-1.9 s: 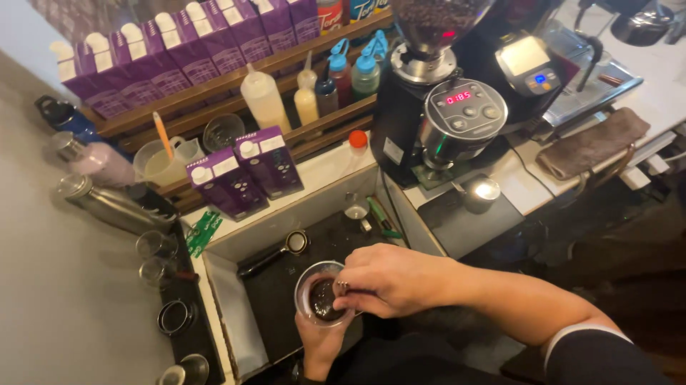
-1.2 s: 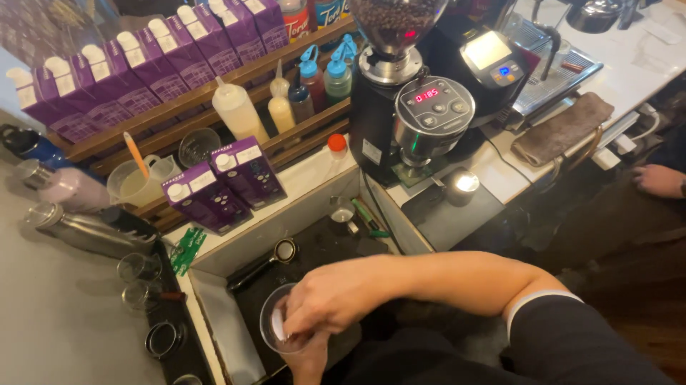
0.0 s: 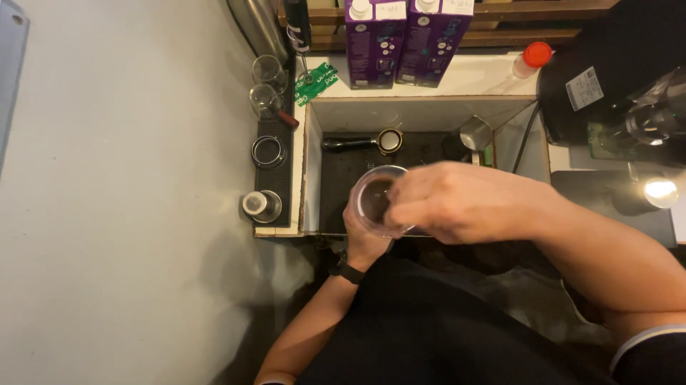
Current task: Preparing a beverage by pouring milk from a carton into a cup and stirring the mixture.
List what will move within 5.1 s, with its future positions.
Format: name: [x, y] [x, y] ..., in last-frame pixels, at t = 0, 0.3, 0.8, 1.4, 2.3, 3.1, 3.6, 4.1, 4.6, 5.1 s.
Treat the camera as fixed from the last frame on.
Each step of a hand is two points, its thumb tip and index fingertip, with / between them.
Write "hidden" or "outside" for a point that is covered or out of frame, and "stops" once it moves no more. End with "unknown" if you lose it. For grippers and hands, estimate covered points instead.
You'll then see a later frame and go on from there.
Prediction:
clear plastic cup with dark mixture: [379, 200] [381, 202] [378, 202] [377, 197] [397, 247] [387, 236] [394, 226] [402, 214] [408, 219] [397, 223]
long metal bar spoon: [394, 214] [389, 220] [396, 216] [413, 219] [412, 277] [415, 267] [416, 258] [441, 266] [444, 259] [416, 281]
left hand: [414, 210]/[384, 176] [406, 201]/[384, 181] [412, 210]/[380, 182] [418, 219]/[375, 182] [417, 258]/[396, 218] [409, 249]/[385, 212] [417, 247]/[390, 203] [442, 231]/[417, 187] [435, 241]/[409, 192] [410, 227]/[394, 194]
right hand: [405, 220]/[403, 229] [402, 216]/[402, 222] [406, 220]/[405, 228] [405, 215]/[405, 228] [423, 263]/[425, 273] [417, 269]/[420, 275] [432, 256]/[418, 260] [449, 254]/[444, 261] [472, 263]/[437, 252] [422, 251]/[422, 255]

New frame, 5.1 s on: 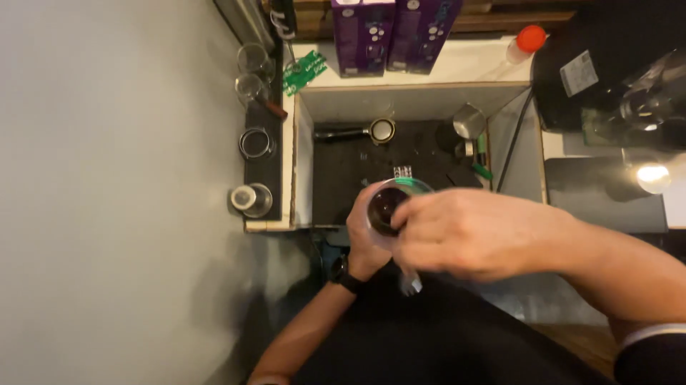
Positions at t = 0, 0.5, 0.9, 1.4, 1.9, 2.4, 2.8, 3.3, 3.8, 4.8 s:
clear plastic cup with dark mixture: [390, 212] [390, 209] [387, 203] [391, 210] [383, 207] [379, 208] [387, 212] [376, 205] [381, 203] [376, 195]
long metal bar spoon: [407, 274] [409, 255] [427, 235] [428, 228] [413, 246] [408, 259] [409, 269] [419, 253] [401, 230] [407, 198]
left hand: [403, 216]/[386, 181] [408, 214]/[387, 178] [413, 222]/[383, 180] [415, 222]/[382, 177] [407, 223]/[381, 182] [410, 230]/[385, 184] [405, 221]/[381, 181] [401, 219]/[378, 180] [406, 218]/[384, 177] [394, 199]/[362, 168]
right hand: [413, 243]/[414, 246] [423, 235]/[414, 238] [428, 242]/[424, 246] [429, 215]/[422, 238] [413, 235]/[425, 252] [404, 245]/[391, 263] [412, 235]/[421, 250] [406, 232]/[413, 251] [409, 231]/[409, 242] [440, 240]/[414, 241]

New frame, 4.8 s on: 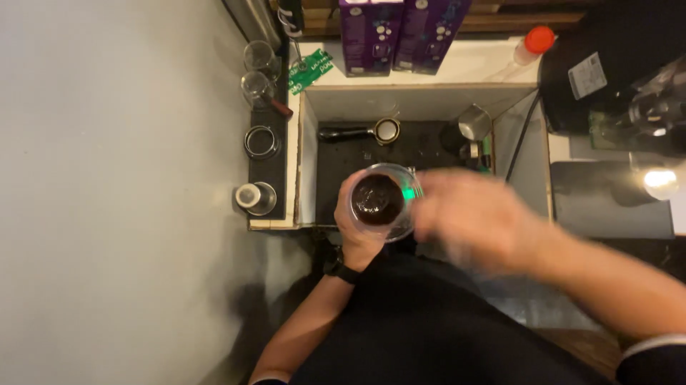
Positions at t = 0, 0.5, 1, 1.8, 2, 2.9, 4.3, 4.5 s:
clear plastic cup with dark mixture: [382, 201] [385, 203] [391, 204] [403, 175] [395, 171] [422, 175] [418, 145] [434, 155]
long metal bar spoon: [413, 205] [407, 226] [419, 177] [459, 109] [441, 110] [465, 157] [487, 126] [465, 113]
left hand: [399, 205]/[367, 175] [401, 206]/[367, 179] [409, 222]/[362, 179] [362, 165]/[389, 161] [362, 164]/[392, 157] [385, 164]/[415, 175] [369, 160]/[391, 146] [388, 157]/[411, 156]
right hand: [445, 248]/[420, 249] [437, 250]/[419, 243] [441, 174]/[434, 180] [440, 81]/[445, 113] [422, 96]/[431, 128] [548, 34]/[537, 85] [621, 37]/[577, 37] [532, 23]/[532, 34]

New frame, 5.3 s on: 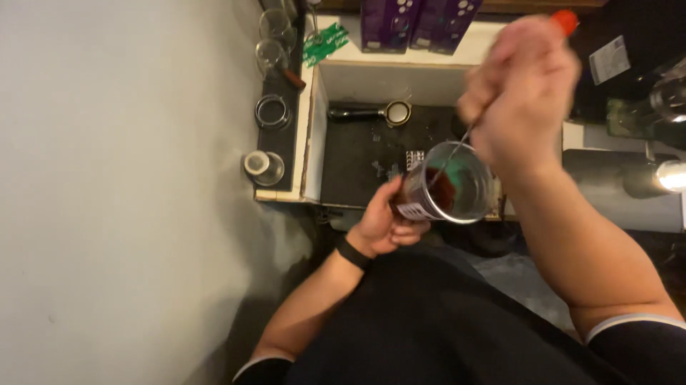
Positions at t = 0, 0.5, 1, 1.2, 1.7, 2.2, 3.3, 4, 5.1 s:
clear plastic cup with dark mixture: [442, 186] [449, 173] [423, 148] [440, 167] [445, 168] [438, 161] [455, 150] [458, 177] [440, 147]
long metal bar spoon: [472, 128] [472, 113] [471, 103] [467, 105] [458, 127] [455, 104] [485, 80] [481, 137] [485, 94]
left hand: [399, 177]/[436, 202] [415, 155]/[442, 172] [387, 147]/[439, 161] [402, 155]/[432, 164] [405, 151]/[442, 172] [403, 147]/[427, 159] [398, 157]/[443, 163] [411, 165]/[444, 175] [393, 134]/[439, 156]
right hand: [530, 34]/[498, 59] outside/[503, 30] outside/[566, 21] outside/[510, 28] [478, 14]/[490, 56] [483, 6]/[512, 26] outside/[542, 7] [548, 14]/[537, 12] outside/[562, 11]

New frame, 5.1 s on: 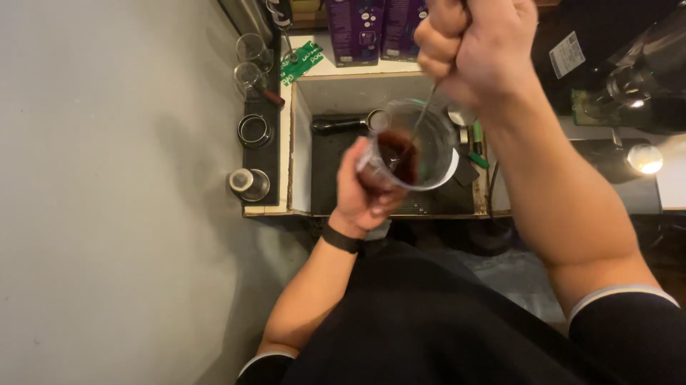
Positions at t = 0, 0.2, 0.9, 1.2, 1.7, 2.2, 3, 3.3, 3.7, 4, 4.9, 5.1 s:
clear plastic cup with dark mixture: [407, 150] [421, 199] [413, 206] [409, 209] [404, 213] [397, 208] [389, 196] [381, 189] [377, 183] [380, 186] [363, 165] [394, 191]
long metal bar spoon: [431, 96] [412, 169] hidden hidden hidden [409, 224] [389, 212] [403, 205] [407, 205] [407, 197] [393, 204] [420, 185]
left hand: [363, 141]/[408, 157] [383, 157]/[409, 171] unknown
right hand: outside/[485, 18] [435, 52]/[430, 111] [438, 227]/[413, 227] [421, 253]/[431, 248] [435, 269]/[428, 271] [436, 231]/[421, 254] [409, 233]/[403, 244] [448, 214]/[425, 211] [433, 239]/[429, 233] [422, 204]/[417, 195] [422, 208]/[420, 210] [447, 159]/[438, 169]

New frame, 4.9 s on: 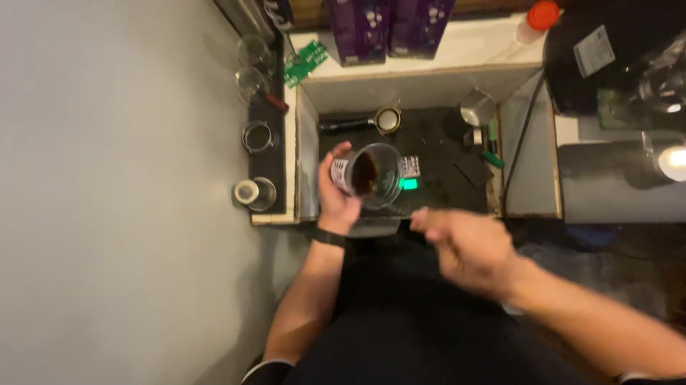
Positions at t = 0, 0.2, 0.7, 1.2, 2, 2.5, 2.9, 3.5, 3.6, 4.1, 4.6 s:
clear plastic cup with dark mixture: [368, 174] [400, 201] [378, 177] [357, 164] stops
long metal bar spoon: [399, 213] [427, 195] [376, 148] [356, 124] stops
purple milk carton: [359, 30] [359, 30] [359, 30] [359, 30] [380, 6] [491, 143] [526, 208] [516, 230] [508, 238] [486, 240] [486, 238]
purple milk carton: [419, 28] [419, 28] [419, 28] [426, 1] [501, 14] stops
clear measuring cup: outside outside outside outside outside outside outside [457, 178] stops
left hand: [331, 154]/[346, 147] [372, 185]/[381, 175] [395, 192]/[372, 161] [379, 197]/[333, 168] [373, 21]/outside outside outside [452, 216]/[475, 147] [492, 213]/[505, 180] [486, 242]/[455, 227] [466, 230]/[460, 219]
right hand: [426, 229]/[424, 230] [452, 182]/[443, 190] [381, 157]/[371, 122] [425, 6]/outside [461, 50]/outside [487, 163]/[516, 130] [520, 219]/[552, 195] [509, 241]/[547, 218] [501, 248]/[534, 223] [479, 259]/[499, 229] [485, 258]/[501, 225]

